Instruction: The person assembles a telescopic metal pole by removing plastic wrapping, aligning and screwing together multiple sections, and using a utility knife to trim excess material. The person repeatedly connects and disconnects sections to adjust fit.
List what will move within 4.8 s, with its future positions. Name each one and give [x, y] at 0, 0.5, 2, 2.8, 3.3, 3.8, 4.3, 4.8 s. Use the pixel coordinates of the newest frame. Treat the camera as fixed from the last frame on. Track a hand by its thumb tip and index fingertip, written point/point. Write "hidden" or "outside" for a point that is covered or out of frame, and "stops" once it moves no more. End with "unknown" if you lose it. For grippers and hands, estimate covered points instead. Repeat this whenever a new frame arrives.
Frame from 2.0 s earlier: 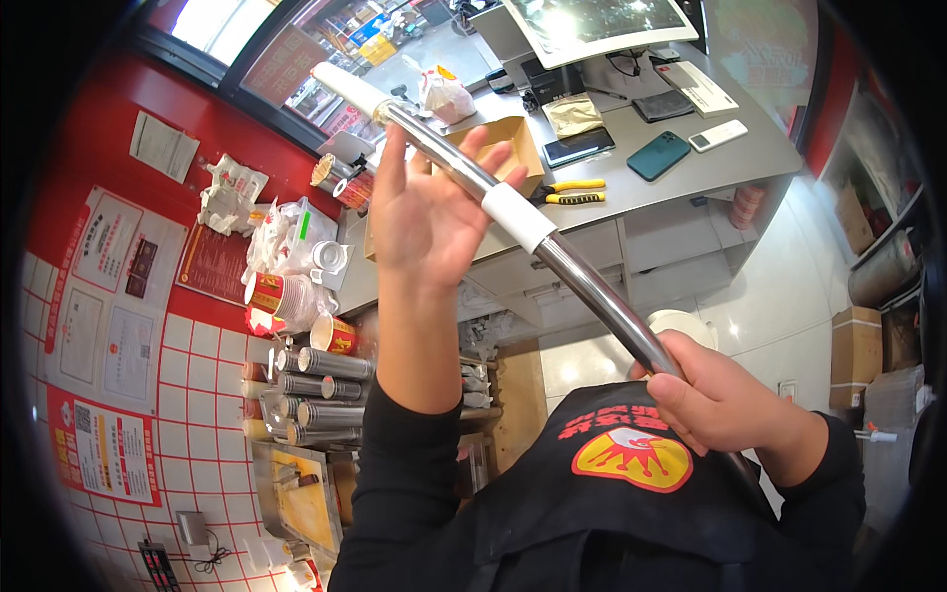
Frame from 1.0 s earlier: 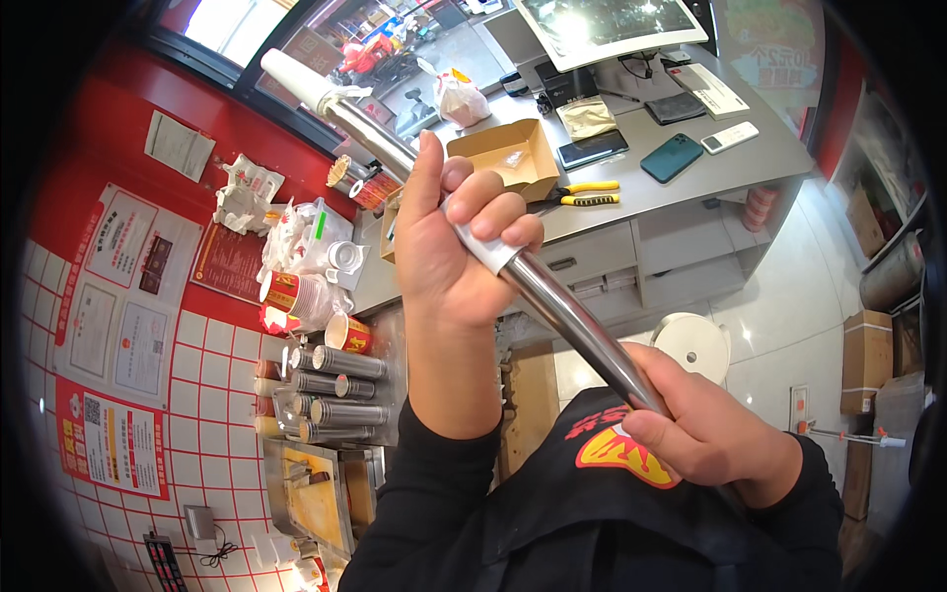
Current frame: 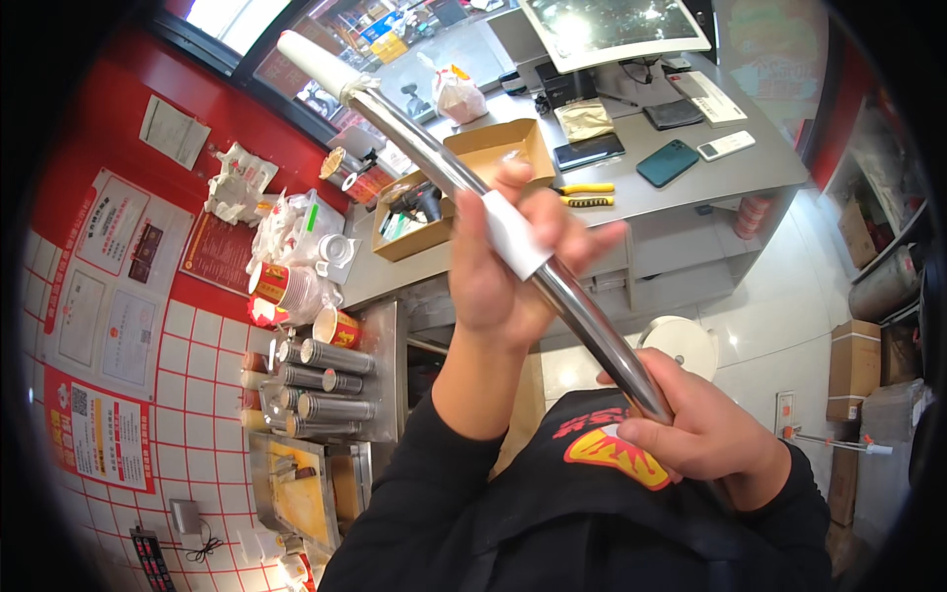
metal pole with white sleeve and tip: [559, 287] [555, 285] [491, 154] [695, 406] [672, 447] [652, 555] outside outside
left hand: [472, 187]/[530, 179] [580, 316]/[634, 282] [518, 150]/[531, 163] [678, 489]/[632, 476] [663, 473]/[642, 469] [628, 581]/[606, 545] outside outside
right hand: [624, 432]/[616, 374] [623, 266]/[608, 256] [673, 131]/[647, 101] unknown

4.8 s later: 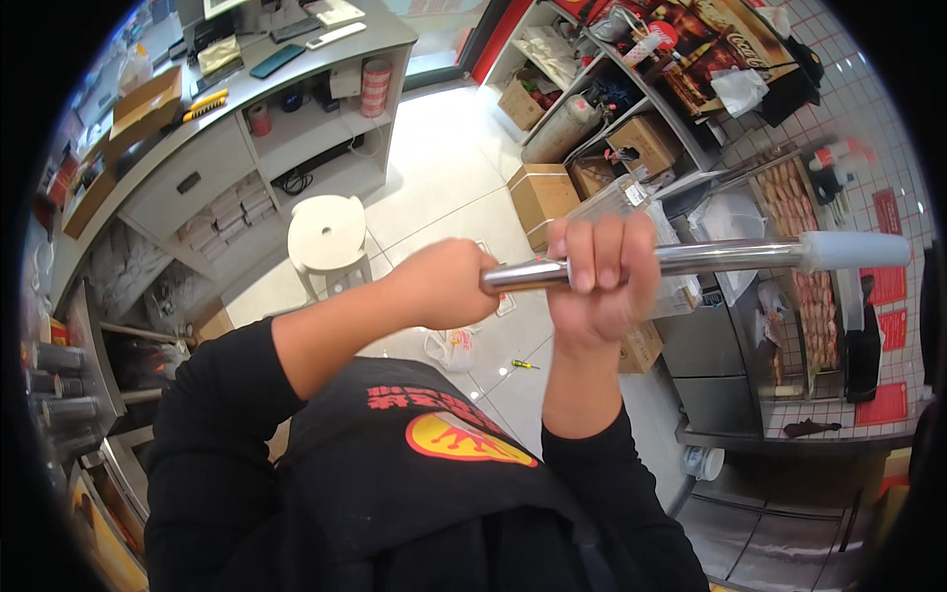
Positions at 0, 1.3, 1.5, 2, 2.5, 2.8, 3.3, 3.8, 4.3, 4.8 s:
metal pole with white sleeve and tip: [530, 275] [542, 243] [585, 260] [650, 293] [610, 283] [589, 286] [607, 327] [581, 316] [575, 322] [609, 298]
left hand: [486, 306]/[471, 305] [487, 272]/[478, 267] [517, 315]/[498, 274] [540, 356]/[490, 322] [510, 337]/[472, 311] [508, 294]/[488, 286] [494, 374]/[476, 329] [500, 357]/[474, 340] [503, 319]/[492, 315] [501, 328]/[485, 302]
right hand: [656, 251]/[637, 274] [649, 257]/[627, 230] [703, 299]/[673, 230] [813, 300]/[771, 304] [752, 254]/[726, 287] [724, 273]/[694, 298] [772, 363]/[732, 355] [728, 279]/[703, 317] [703, 325]/[675, 356] [832, 353]/[809, 327]

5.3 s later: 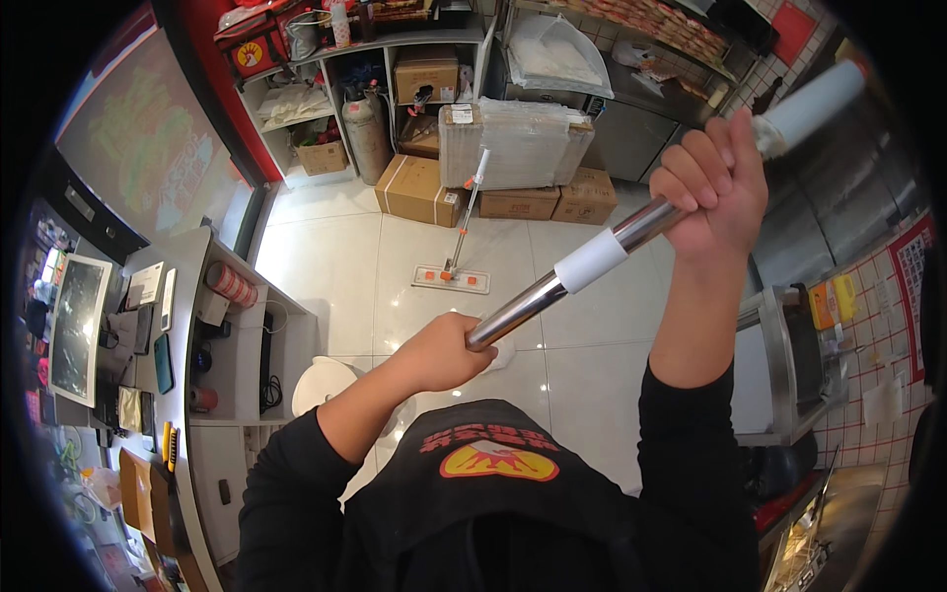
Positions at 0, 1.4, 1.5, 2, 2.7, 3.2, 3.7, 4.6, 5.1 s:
metal pole with white sleeve and tip: [525, 303] [473, 251] [476, 250] [548, 198] [570, 264] [555, 292] [518, 339] [515, 321] [515, 328]
left hand: [497, 357]/[477, 360] [399, 228]/[398, 227] [402, 202]/[398, 204] [541, 95]/[533, 91] [526, 206]/[533, 220] [519, 232]/[521, 248] [490, 307]/[493, 314] [478, 293]/[481, 301] [480, 295]/[483, 305]
right hand: [747, 111]/[732, 158] [574, 311]/[581, 306] [553, 323]/[564, 322] [536, 284]/[547, 293] [607, 308]/[615, 304] [597, 352]/[605, 356] [551, 374]/[559, 373] [544, 341]/[556, 339] [547, 361]/[552, 360]

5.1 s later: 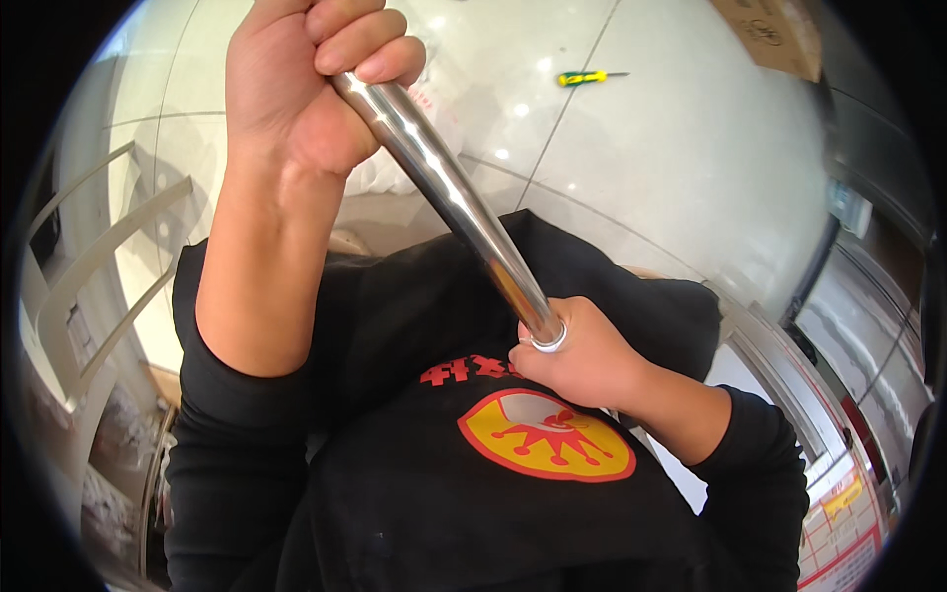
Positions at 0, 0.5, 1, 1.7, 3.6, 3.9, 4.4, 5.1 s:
metal pole with white sleeve and tip: [451, 192] [481, 218] [449, 165] [449, 173] [490, 188] [485, 208] [500, 237] hidden
left hand: outside/[293, 6] outside/[341, 36] outside unknown
right hand: [517, 355]/[535, 353] [519, 369]/[532, 364] [524, 325]/[528, 314] [502, 340]/[541, 336] [524, 329]/[541, 314] [499, 357]/[539, 358] [505, 373]/[553, 364] unknown

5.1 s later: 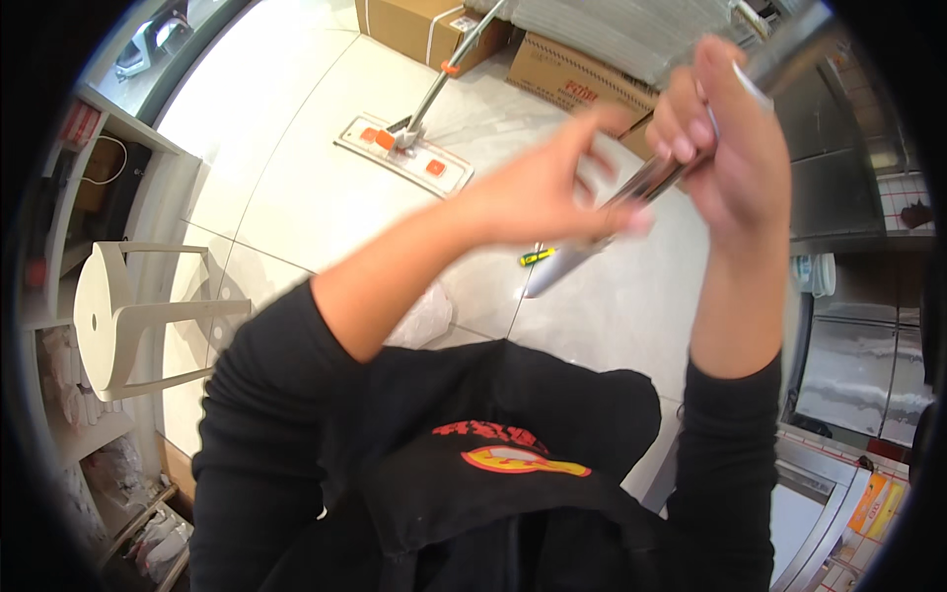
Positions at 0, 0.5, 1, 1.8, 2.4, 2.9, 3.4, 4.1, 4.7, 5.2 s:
metal pole with white sleeve and tip: [658, 175] [629, 144] [686, 177] [645, 235] [637, 227] [668, 232] [713, 223] [661, 247] [670, 219] [643, 216]
left hand: [637, 213]/[626, 156] [449, 177]/[404, 167] [732, 72]/[785, 37] [644, 260]/[625, 237] [627, 265]/[637, 245] [664, 263]/[669, 244] [692, 259]/[697, 244] [654, 252]/[662, 239] [664, 249]/[674, 230] [629, 248]/[642, 226]
right hand: [716, 53]/[702, 93] [605, 247]/[606, 231] [621, 161]/[619, 185] [684, 215]/[672, 208] [575, 243]/[574, 222] [609, 265]/[618, 219] [651, 253]/[663, 218] [609, 255]/[619, 231] [621, 239]/[631, 228] [584, 244]/[591, 228]

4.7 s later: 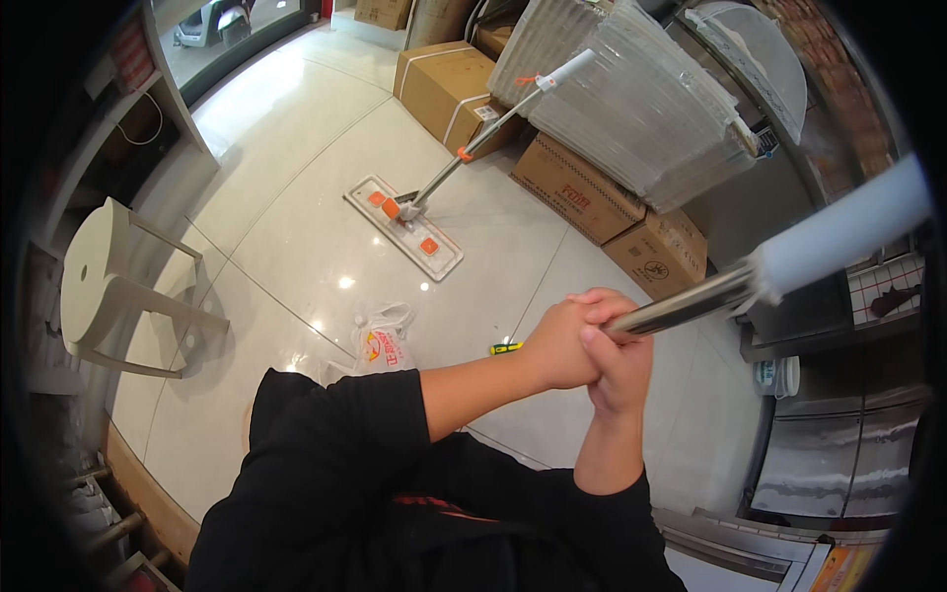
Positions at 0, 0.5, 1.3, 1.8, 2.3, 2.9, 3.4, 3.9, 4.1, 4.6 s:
metal pole with white sleeve and tip: [633, 323] [611, 319] [616, 362] [596, 392] [587, 423] [584, 405] [559, 386] [557, 361] [559, 362] [574, 386]
left hand: [625, 349]/[636, 333] [595, 346]/[609, 328] [594, 395]/[571, 398] [574, 411]/[558, 417] [563, 456]/[547, 448] [568, 458]/[548, 453] [551, 434]/[528, 430] [544, 392]/[542, 402] [545, 391]/[539, 398] [550, 445]/[528, 424]
right hand: [588, 336]/[598, 328] [555, 339]/[564, 325] [680, 322]/[679, 343] [643, 343]/[646, 375] [694, 469]/[701, 425] [671, 335]/[702, 352] [630, 279]/[660, 323] [621, 252]/[643, 305] [642, 266]/[655, 313] [654, 332]/[666, 359]

